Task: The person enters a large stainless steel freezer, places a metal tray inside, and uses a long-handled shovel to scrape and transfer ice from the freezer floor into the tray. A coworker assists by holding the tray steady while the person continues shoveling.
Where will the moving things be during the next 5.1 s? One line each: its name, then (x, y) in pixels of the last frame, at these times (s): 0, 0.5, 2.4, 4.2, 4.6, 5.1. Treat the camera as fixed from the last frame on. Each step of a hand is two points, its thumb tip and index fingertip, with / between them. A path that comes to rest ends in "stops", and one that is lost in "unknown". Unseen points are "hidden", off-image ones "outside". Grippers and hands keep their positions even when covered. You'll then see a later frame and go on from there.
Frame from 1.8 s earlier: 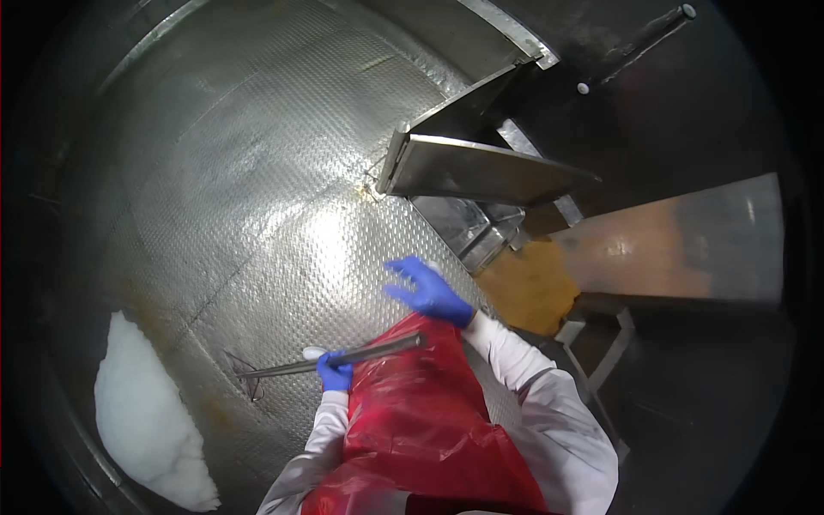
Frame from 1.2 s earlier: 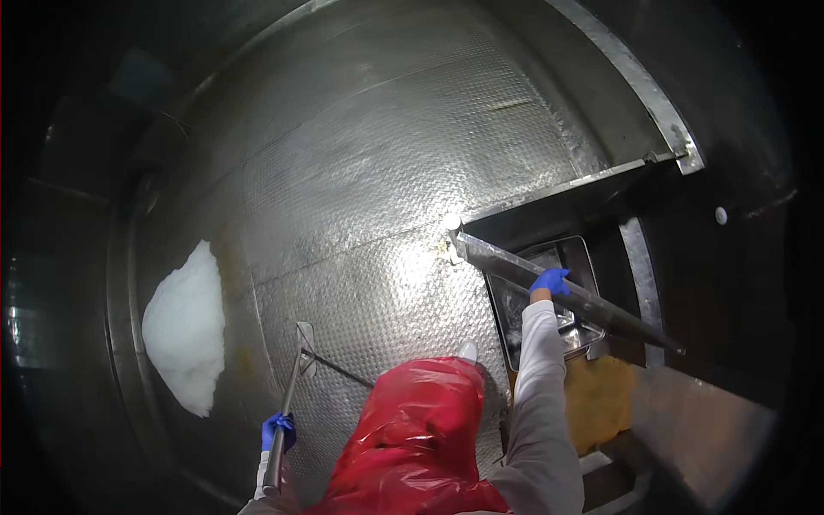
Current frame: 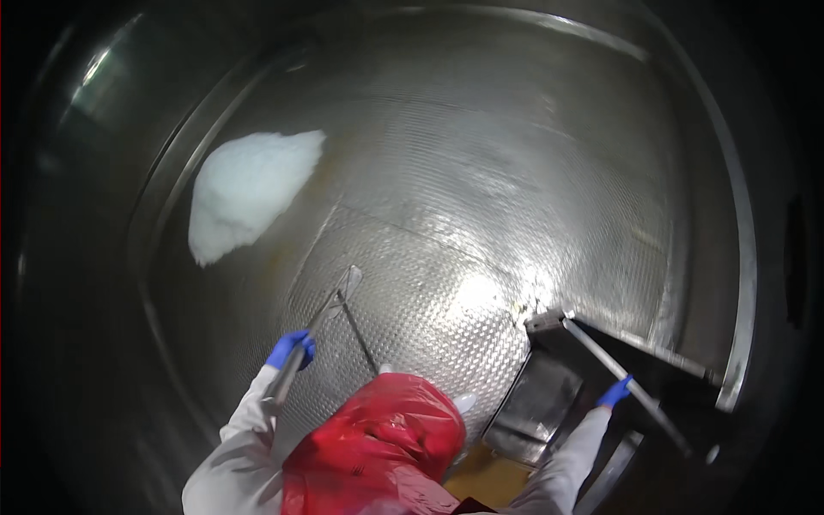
long-handled steel ice scraper: (304, 342) (335, 314) (185, 152) (273, 275) (313, 324) (407, 423)
hinged steel door panel: (623, 380) (600, 384) stops
rounded ice chunk: hidden hidden hidden (256, 232) (289, 256) (391, 328)
left hand: (298, 336)/(301, 342) (352, 310)/(357, 315) unknown
right hand: (617, 373)/(612, 376) (403, 339)/(380, 357) (207, 182)/(213, 182) (282, 305)/(290, 298) (337, 395)/(344, 383) outside

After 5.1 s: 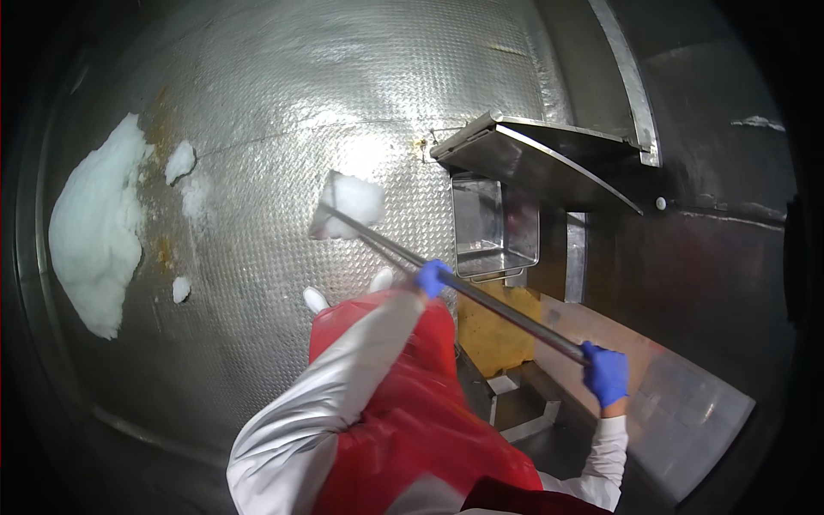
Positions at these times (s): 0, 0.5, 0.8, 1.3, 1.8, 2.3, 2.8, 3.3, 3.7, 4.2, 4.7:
long-handled steel ice scraper: (440, 274) (412, 280) (276, 246) (171, 206) (242, 209) (420, 246) (535, 296) (460, 288) (562, 291) (626, 326) (634, 277)
rounded ice chunk: (357, 202) (454, 199) (489, 225) (489, 225) (489, 225) (489, 225) (489, 225) (489, 225) (489, 225) hidden hidden
small flat ice chunk: (180, 161) (180, 161) (180, 161) (180, 161) (193, 168) (318, 203) (442, 242) (453, 231) (469, 228) (584, 249) hidden
left hand: (448, 272)/(446, 275) (413, 263)/(412, 267) (284, 234)/(286, 237) (191, 201)/(195, 205) (256, 203)/(257, 210) (386, 227)/(389, 229) (485, 262)/(488, 264) (441, 267)/(441, 271) (505, 273)/(505, 272) (589, 303)/(588, 306) (597, 264)/(601, 272)
right hand: (587, 366)/(588, 354) (547, 383)/(547, 374) (397, 344)/(404, 336) (194, 239)/(210, 235) (301, 261)/(312, 247) (531, 319)/(531, 307) (618, 354)/(619, 349) (635, 320)/(622, 306) (680, 323)/(674, 330) (709, 404)/(704, 405) (717, 340)/(714, 345)

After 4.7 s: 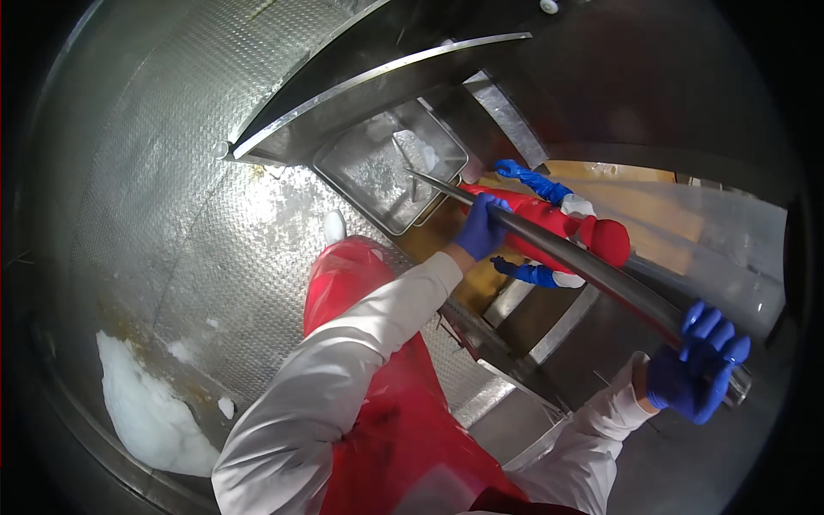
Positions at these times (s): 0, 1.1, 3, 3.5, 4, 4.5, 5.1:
long-handled steel ice scraper: (515, 224) (404, 307) outside (177, 439) (175, 438) (183, 400) (218, 367)
large ice chunk: hidden hidden hidden hidden (161, 461) (151, 416) (184, 363)
left hand: (482, 191)/(493, 199) (370, 225)/(395, 216) unknown
right hand: (720, 363)/(714, 365) outside/(632, 507) (164, 502)/(162, 497) (199, 427)/(199, 426) (194, 435)/(191, 432) (206, 410)/(206, 403) (268, 477)/(264, 473)

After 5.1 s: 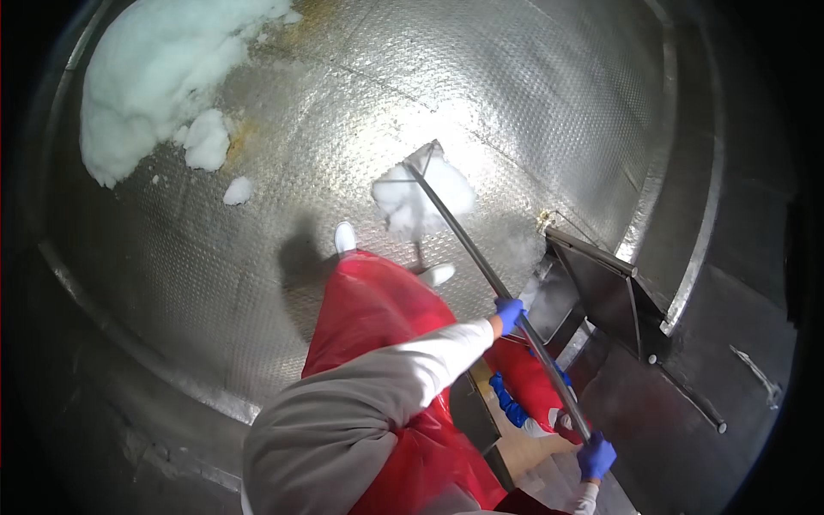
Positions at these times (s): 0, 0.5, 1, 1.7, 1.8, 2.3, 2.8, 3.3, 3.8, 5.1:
long-handled steel ice scraper: (500, 290) (359, 252) (243, 193) (387, 276) (415, 290) (526, 347) (568, 367) (585, 383) (571, 376) (605, 393)
large ice chunk: (434, 193) (518, 258) (518, 258) (518, 258) (518, 258) (518, 258) (553, 289) (567, 306) (570, 341) (570, 341)
lumpy ice chunk: (206, 139) (206, 139) (212, 132) (319, 154) (350, 163) (488, 232) (545, 276) (576, 318) hidden hidden
left hand: (519, 298)/(517, 299) (384, 254)/(385, 257) (251, 178)/(254, 182) (357, 240)/(359, 243) (385, 253)/(387, 256) (502, 317)/(502, 321) (551, 343)/(549, 345) (575, 369)/(573, 370) (552, 351)/(550, 351) (575, 357)/(574, 357)
right hand: (591, 440)/(594, 436) (481, 396)/(486, 388) (309, 247)/(314, 236) (488, 383)/(493, 376) (505, 395)/(510, 389) (566, 442)/(572, 435) (598, 452)/(603, 448) (618, 469)/(621, 465) (611, 452)/(616, 448) (655, 454)/(651, 455)

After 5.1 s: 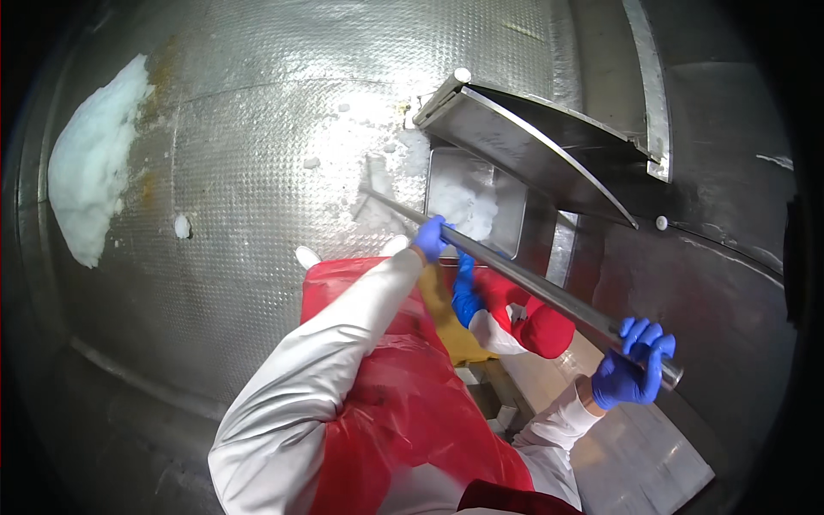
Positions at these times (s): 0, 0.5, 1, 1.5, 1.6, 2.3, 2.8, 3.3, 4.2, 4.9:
long-handled steel ice scraper: (463, 242) (415, 254) (230, 249) (208, 226) (179, 216) hidden (95, 96) (126, 101) (119, 113) (115, 112)
left hand: (443, 219)/(446, 221) (379, 222)/(387, 226) (253, 232)/(255, 232) (226, 211)/(224, 215) (191, 205)/(192, 208) unknown
right hand: (657, 353)/(649, 359) (624, 350)/(619, 350) (284, 304)/(297, 267) (297, 225)/(308, 204) (283, 194)/(294, 177) unknown

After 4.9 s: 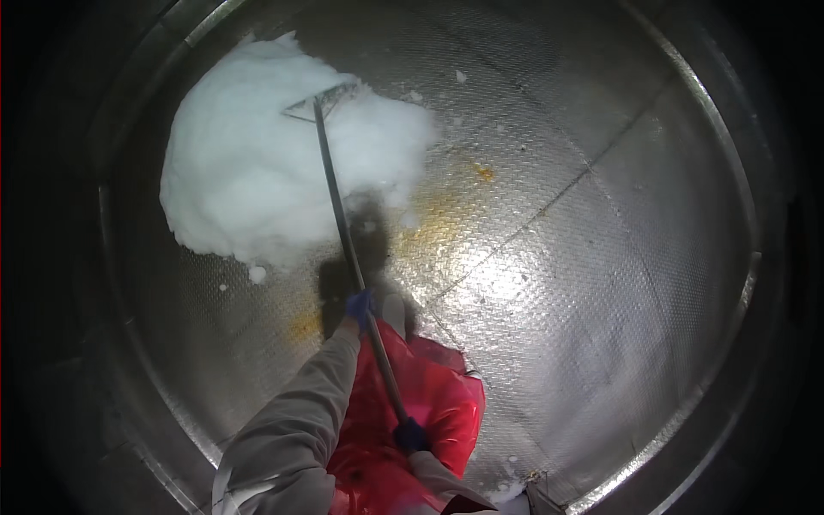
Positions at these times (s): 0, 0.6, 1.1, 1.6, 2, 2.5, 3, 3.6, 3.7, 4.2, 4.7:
long-handled steel ice scraper: (358, 283) (321, 162) (424, 270) (433, 315) (450, 407) (434, 510) outside outside outside outside outside
clump of crushed ice: hidden hidden (411, 162) (397, 220) (422, 353) outside outside outside outside outside outside
left hand: (370, 288)/(369, 296) (326, 114)/(321, 129) (426, 255)/(418, 259) (449, 312)/(442, 314) (462, 397)/(457, 398) (435, 467)/(431, 471) (420, 467)/(418, 471) outside outside outside (408, 509)/(406, 511)
right hand: (401, 423)/(404, 424) (403, 336)/(411, 338) (440, 412)/(451, 407) (455, 471)/(466, 467) outside outside outside outside outside unknown

